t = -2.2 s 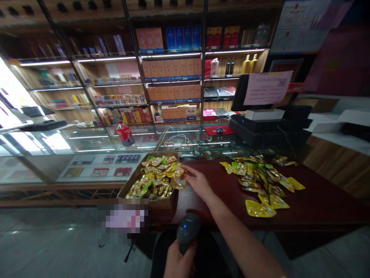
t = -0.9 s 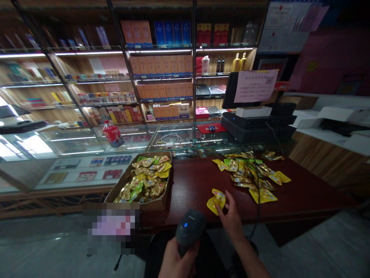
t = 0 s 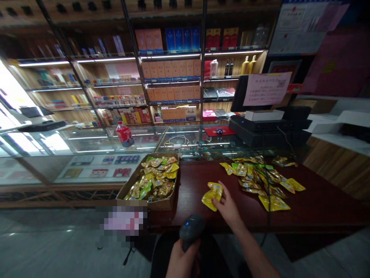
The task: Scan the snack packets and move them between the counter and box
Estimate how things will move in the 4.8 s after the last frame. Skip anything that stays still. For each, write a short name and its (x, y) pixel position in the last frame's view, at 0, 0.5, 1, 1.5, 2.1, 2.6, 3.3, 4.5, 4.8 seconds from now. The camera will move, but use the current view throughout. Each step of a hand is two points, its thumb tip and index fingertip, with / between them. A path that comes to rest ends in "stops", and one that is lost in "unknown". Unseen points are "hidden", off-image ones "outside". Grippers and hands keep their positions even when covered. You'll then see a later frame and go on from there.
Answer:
yellow snack packet: (212, 195) (162, 188) (162, 188) (162, 188) (162, 188) (162, 188) (162, 188) hidden hidden
gold snack packet: hidden hidden (231, 186) (221, 192) (222, 197) (188, 181) hidden hidden hidden
gold snack packet: hidden hidden (252, 190) (252, 190) (252, 190) (252, 190) (248, 189) (216, 194) (215, 193)
left hand: (202, 236)/(198, 254) (195, 235)/(193, 252) (201, 236)/(197, 253) (204, 240)/(198, 252) (205, 242)/(199, 255) (195, 237)/(191, 251) unknown
right hand: (211, 196)/(217, 181) (213, 179)/(219, 170) (223, 193)/(222, 185) (223, 195)/(226, 190) (223, 200)/(226, 196) (188, 184)/(192, 178) (238, 196)/(239, 189) (223, 198)/(218, 194) (222, 197)/(218, 194)

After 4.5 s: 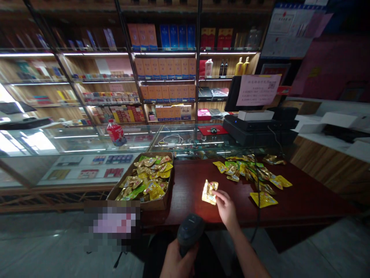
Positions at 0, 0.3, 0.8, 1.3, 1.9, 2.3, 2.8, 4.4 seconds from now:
black handheld barcode scanner: (191, 231) (189, 230) (177, 228) (180, 227) (184, 228) (188, 228) (186, 226) (185, 232)
gold snack packet: (210, 192) (209, 192) (161, 165) hidden hidden hidden hidden hidden
gold snack packet: hidden hidden (231, 174) (230, 175) (214, 187) (210, 186) (200, 202) (191, 207)
left hand: (201, 241)/(194, 251) (198, 239)/(193, 251) (185, 235)/(183, 251) (187, 233)/(185, 252) (193, 234)/(191, 251) (196, 239)/(191, 249) (194, 235)/(189, 245) (192, 246)/(189, 253)
right hand: (217, 196)/(212, 193) (216, 196)/(212, 192) (167, 170)/(165, 163) (222, 180)/(232, 174) (218, 189)/(211, 180) (218, 186)/(212, 180) (203, 199)/(206, 187) (203, 204)/(196, 196)

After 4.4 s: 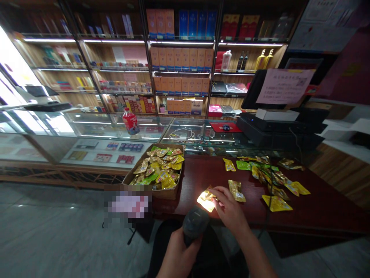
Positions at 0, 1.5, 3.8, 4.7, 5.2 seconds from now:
black handheld barcode scanner: (195, 222) (197, 226) (210, 221) hidden hidden
gold snack packet: (236, 191) (236, 191) (229, 187) hidden hidden
left hand: (203, 236)/(198, 242) (202, 243)/(201, 245) (218, 235)/(211, 240) unknown
right hand: (215, 198)/(208, 190) (218, 193)/(215, 185) (232, 189)/(227, 182) (183, 160)/(182, 154) (227, 169)/(224, 169)

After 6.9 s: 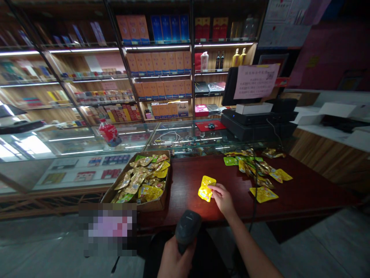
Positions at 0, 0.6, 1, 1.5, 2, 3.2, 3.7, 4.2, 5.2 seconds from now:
black handheld barcode scanner: (188, 227) (191, 217) (191, 214) (193, 215) (194, 209) (196, 207) (183, 227) (176, 236) (193, 207)
left hand: (197, 236)/(191, 248) (199, 225)/(194, 235) (198, 221)/(194, 231) (198, 223)/(195, 231) (200, 216)/(196, 224) (201, 215)/(198, 221) (191, 237)/(186, 250) (186, 248)/(180, 261) (199, 212)/(196, 223)

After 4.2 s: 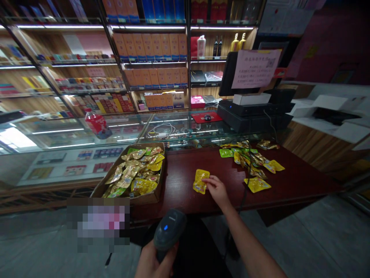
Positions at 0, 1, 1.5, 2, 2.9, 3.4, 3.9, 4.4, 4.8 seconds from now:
black handheld barcode scanner: (170, 229) (187, 199) (185, 204) (184, 205) (187, 200) (186, 205) (178, 201) (170, 198) (170, 198)
yellow snack packet: (201, 181) (201, 182) (197, 183) (201, 178) (204, 177) (204, 177) (203, 177) (147, 170) (147, 170)
green snack packet: (226, 153) (226, 153) (226, 153) (226, 153) (226, 153) (226, 153) (226, 153) (226, 153) (219, 157)
left hand: (180, 240)/(174, 253) (194, 205)/(190, 215) (192, 211)/(188, 221) (190, 215)/(186, 224) (194, 210)/(189, 218) (191, 215)/(187, 223) (185, 209)/(183, 216) (176, 201)/(175, 213) (176, 201)/(175, 213)
right hand: (206, 182)/(202, 182) (205, 186)/(200, 177) (200, 192)/(194, 191) (202, 188)/(196, 185) (203, 188)/(197, 182) (202, 188)/(197, 180) (201, 184)/(201, 169) (177, 157)/(178, 150) (209, 164)/(212, 160)

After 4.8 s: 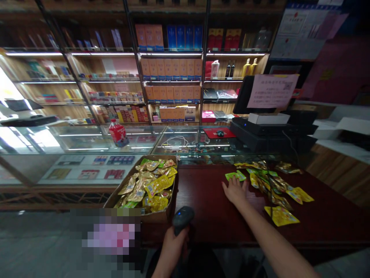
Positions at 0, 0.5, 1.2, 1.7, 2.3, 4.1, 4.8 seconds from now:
black handheld barcode scanner: (183, 219) (192, 222) (215, 233) (210, 225) (206, 223) (195, 213) (196, 215)
green snack packet: (235, 177) (219, 203) (221, 208) (221, 207) (218, 209) (142, 189) (142, 189)
yellow snack packet: hidden hidden hidden hidden hidden (232, 168) (227, 181)
left hand: (189, 224)/(187, 238) (201, 228)/(196, 242) (220, 251)/(219, 254) (219, 241)/(214, 248) (217, 238)/(210, 252) (202, 221)/(197, 231) (204, 222)/(199, 234)
right hand: (224, 183)/(227, 179) (218, 206)/(220, 192) (221, 208)/(219, 195) (219, 211)/(221, 193) (216, 215)/(216, 196) (232, 171)/(232, 166) (222, 196)/(226, 188)

